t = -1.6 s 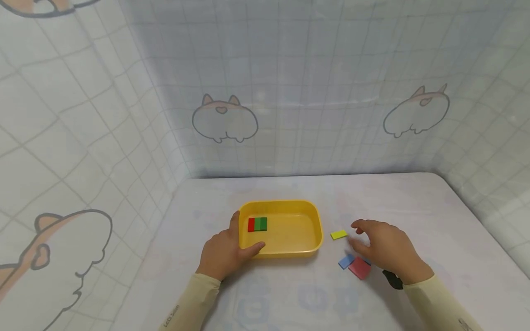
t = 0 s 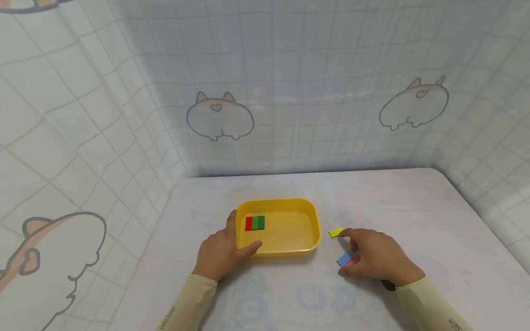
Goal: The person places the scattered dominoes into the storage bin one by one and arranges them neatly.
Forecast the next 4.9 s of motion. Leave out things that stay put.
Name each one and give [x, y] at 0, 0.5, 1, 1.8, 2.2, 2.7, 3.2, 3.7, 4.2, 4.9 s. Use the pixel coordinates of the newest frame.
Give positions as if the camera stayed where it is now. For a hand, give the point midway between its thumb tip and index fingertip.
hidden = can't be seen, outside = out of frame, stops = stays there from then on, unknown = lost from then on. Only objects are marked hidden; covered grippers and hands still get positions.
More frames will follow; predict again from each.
light blue domino: [344, 260] [344, 260] [344, 258] [345, 257] [345, 256] [346, 253] [345, 247] [340, 227] [312, 215] [269, 218]
right hand: [334, 258] [333, 257] [332, 257] [334, 256] [334, 255] [334, 252] [335, 246] [332, 227] [302, 215] [258, 218]

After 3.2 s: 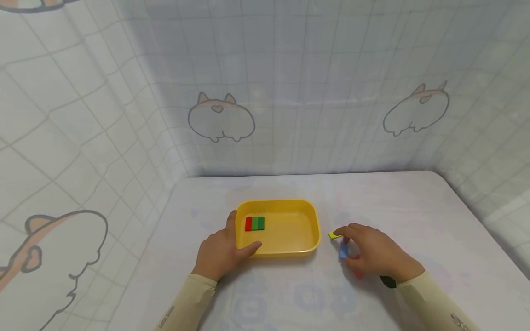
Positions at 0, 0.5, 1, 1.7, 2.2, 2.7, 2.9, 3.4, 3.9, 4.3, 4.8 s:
light blue domino: [344, 251] [339, 230] [311, 218] [269, 220] [258, 222] [264, 223] stops
right hand: [333, 250] [331, 230] [301, 218] [257, 220] [248, 223] [252, 222] [253, 223] [254, 223] [253, 224] [254, 224] [258, 221]

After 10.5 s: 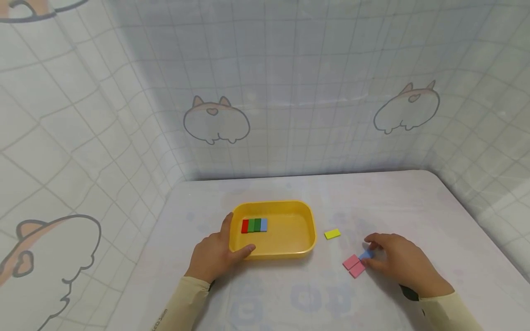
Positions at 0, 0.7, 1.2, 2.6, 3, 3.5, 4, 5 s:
light blue domino: [366, 256] [367, 255] [369, 254] [368, 250] [350, 235] [310, 218] [275, 214] [266, 221]
right hand: [359, 255] [360, 255] [361, 256] [359, 251] [342, 236] [301, 218] [265, 216] [256, 223]

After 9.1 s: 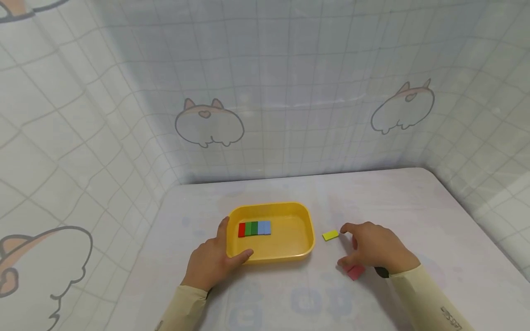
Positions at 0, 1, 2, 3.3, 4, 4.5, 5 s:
pink domino: [349, 263] [346, 264] [348, 263] [349, 260] [348, 258] [341, 244] [324, 225]
right hand: [335, 252] [337, 259] [337, 259] [337, 257] [337, 256] [332, 242] [315, 225]

